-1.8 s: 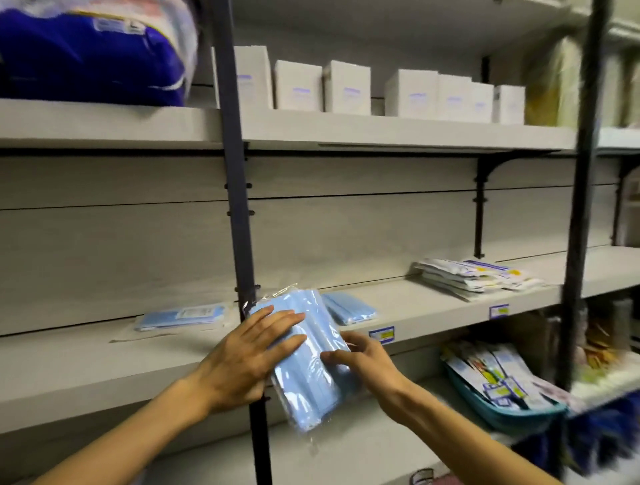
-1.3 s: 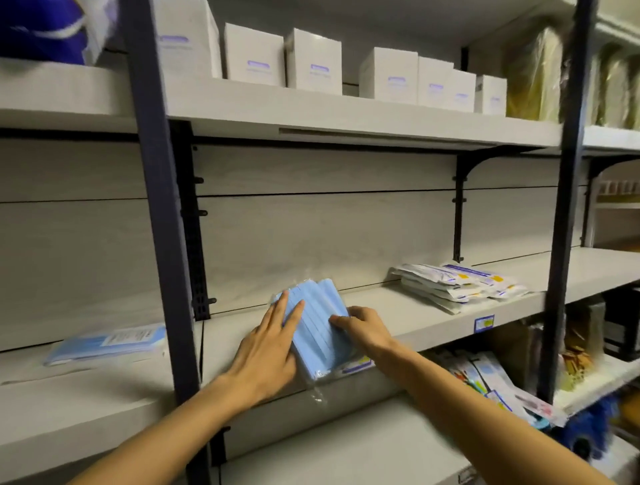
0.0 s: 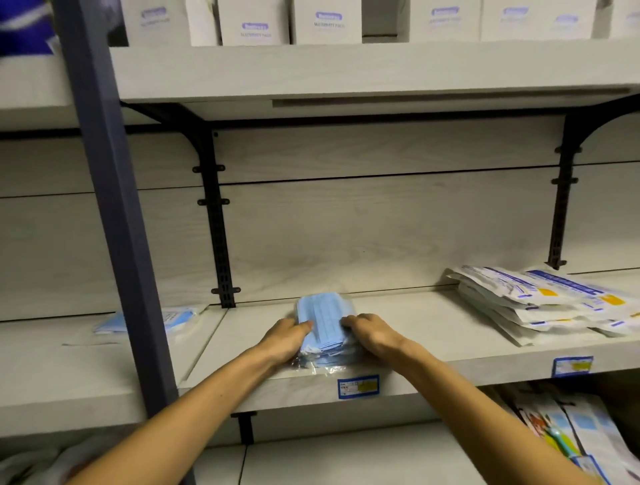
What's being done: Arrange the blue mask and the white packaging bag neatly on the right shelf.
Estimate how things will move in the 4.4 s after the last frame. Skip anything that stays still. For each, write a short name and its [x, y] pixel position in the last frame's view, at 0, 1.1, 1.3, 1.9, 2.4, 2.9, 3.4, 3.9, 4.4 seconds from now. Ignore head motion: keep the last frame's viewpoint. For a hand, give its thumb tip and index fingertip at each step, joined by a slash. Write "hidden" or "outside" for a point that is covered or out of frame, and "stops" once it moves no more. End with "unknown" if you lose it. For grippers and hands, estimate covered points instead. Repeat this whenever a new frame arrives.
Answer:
stack of blue masks in clear plastic: [324, 326] [336, 321] stops
white and clear pouch of blue masks: [165, 321] [165, 321] [165, 321] [165, 321] [145, 339] [75, 357] [49, 375] [246, 437] [490, 340]
left hand: [311, 321]/[312, 325] outside/[114, 431] outside/[11, 424] [23, 361]/[31, 335] [86, 325]/[95, 325] [33, 343]/[36, 334] outside [122, 478]/[156, 388] [409, 343]/[397, 313]
right hand: [342, 319]/[345, 332] [128, 446]/[172, 383] outside/[53, 432] [100, 338]/[134, 326] [109, 315]/[144, 322] [36, 360]/[69, 366] outside/[1, 386] outside [539, 364]/[550, 347]

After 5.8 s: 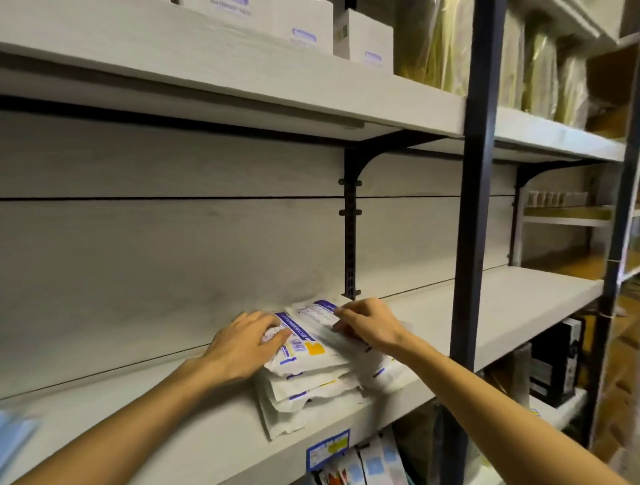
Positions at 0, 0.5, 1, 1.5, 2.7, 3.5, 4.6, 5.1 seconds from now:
stack of blue masks in clear plastic: [12, 437] [12, 437] [12, 437] outside outside outside outside outside
left hand: [288, 328]/[283, 323] [289, 334]/[278, 328] [240, 333]/[230, 326] outside outside outside outside outside
right hand: [337, 311]/[337, 327] [336, 321]/[338, 319] [270, 312]/[272, 304] outside/[48, 478] outside outside outside/[27, 398] outside/[27, 406]

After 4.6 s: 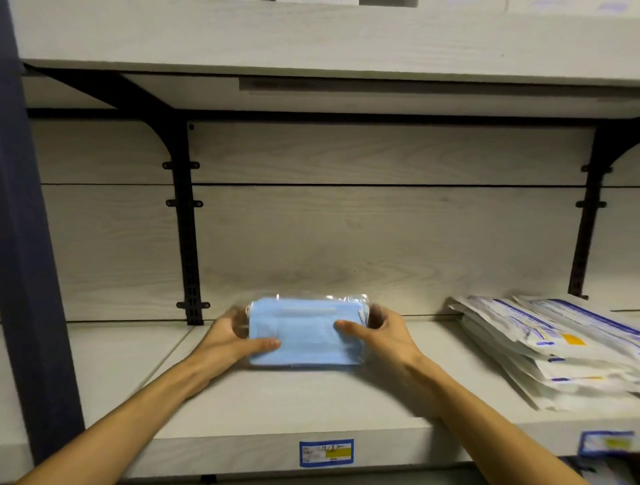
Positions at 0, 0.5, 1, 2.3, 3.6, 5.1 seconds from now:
stack of blue masks in clear plastic: [306, 331] [306, 337] [309, 359] [299, 366] [301, 364] [299, 359]
left hand: [277, 350]/[264, 317] [281, 363]/[264, 324] [275, 323]/[248, 307] [292, 338]/[293, 325] [288, 317]/[285, 300] [496, 304]/[467, 327]
right hand: [339, 326]/[348, 318] [336, 331]/[346, 323] [342, 321]/[364, 365] [323, 333]/[327, 321] [322, 331]/[328, 321] [530, 308]/[561, 327]

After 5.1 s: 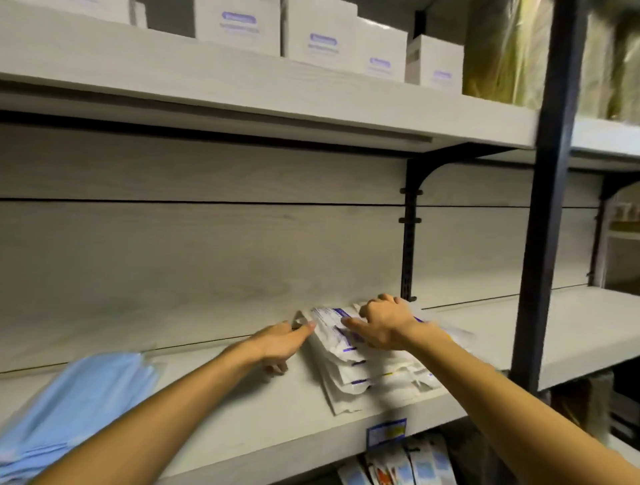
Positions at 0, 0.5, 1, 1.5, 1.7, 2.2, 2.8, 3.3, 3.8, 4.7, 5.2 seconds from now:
stack of white mask bags with blue stripe: [350, 360] [349, 355] [314, 350] [302, 311] [304, 307] [311, 305] [314, 311] [313, 320] [308, 317] [310, 351] [312, 354]
left hand: [315, 316]/[296, 341] [345, 333]/[338, 339] [302, 342]/[298, 345] [283, 318]/[267, 298] [290, 325]/[269, 295] [310, 326]/[274, 293] [305, 324]/[281, 297] [295, 320]/[278, 308] [296, 315]/[275, 313] [274, 381]/[260, 346] [273, 390]/[257, 367]
right hand: [345, 317]/[371, 331] [339, 320]/[351, 344] [323, 330]/[332, 343] [314, 319]/[326, 286] [318, 321]/[331, 281] [316, 327]/[337, 273] [317, 341]/[316, 302] [321, 338]/[326, 305] [322, 344]/[317, 289] [331, 344]/[333, 290] [362, 305]/[363, 300]

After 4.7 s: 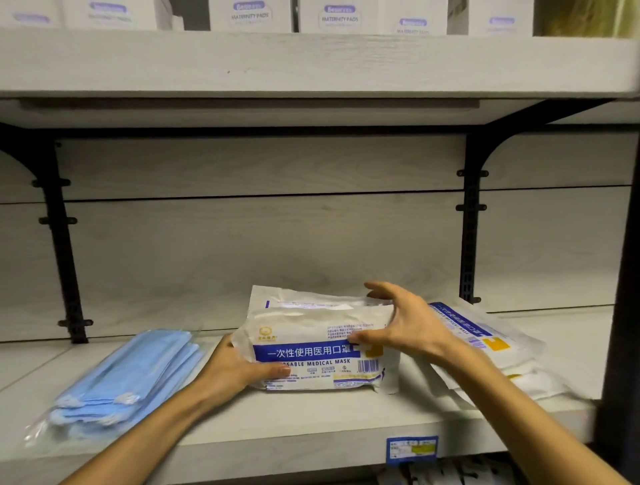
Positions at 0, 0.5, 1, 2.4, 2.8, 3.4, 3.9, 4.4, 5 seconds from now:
stack of white mask bags with blue stripe: [318, 345] [324, 348] [316, 345] [319, 348] [351, 349] [359, 367] [364, 361] [364, 361] [389, 351]
left hand: [291, 372]/[283, 335] [290, 380]/[281, 356] [289, 377]/[285, 355] [291, 355]/[276, 329] [312, 327]/[283, 300] [342, 353]/[344, 327] [325, 322]/[329, 333] [340, 330]/[337, 333] [364, 272]/[337, 261]
right hand: [350, 340]/[362, 283] [388, 301]/[399, 296] [342, 337]/[359, 316] [351, 341]/[358, 323] [368, 337]/[382, 336] [400, 332]/[425, 380] [366, 329]/[381, 336] [364, 337]/[371, 341] [440, 277]/[440, 287]

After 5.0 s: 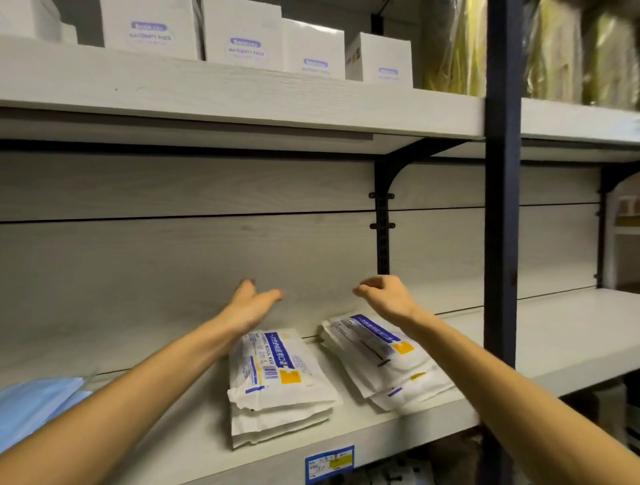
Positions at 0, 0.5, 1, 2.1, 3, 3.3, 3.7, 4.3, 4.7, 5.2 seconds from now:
stack of white mask bags with blue stripe: [383, 355] [392, 355] [382, 337] [371, 318] [373, 300] [390, 298] [383, 315] [387, 331] [390, 341] [388, 344]
left hand: [284, 291]/[258, 281] [368, 324]/[363, 345] [372, 313]/[366, 320] [375, 299]/[351, 297] [356, 273]/[361, 284] [341, 256]/[343, 270] [334, 317]/[337, 300] [333, 331]/[331, 296] [331, 349]/[336, 315] [323, 355]/[329, 320]
right hand: [355, 291]/[356, 300] [389, 331]/[401, 344] [384, 324]/[389, 329] [379, 325]/[393, 308] [401, 317]/[400, 316] [413, 318]/[423, 306] [412, 316]/[429, 298] [414, 337]/[434, 316] [422, 339]/[443, 320] [421, 348]/[438, 327]

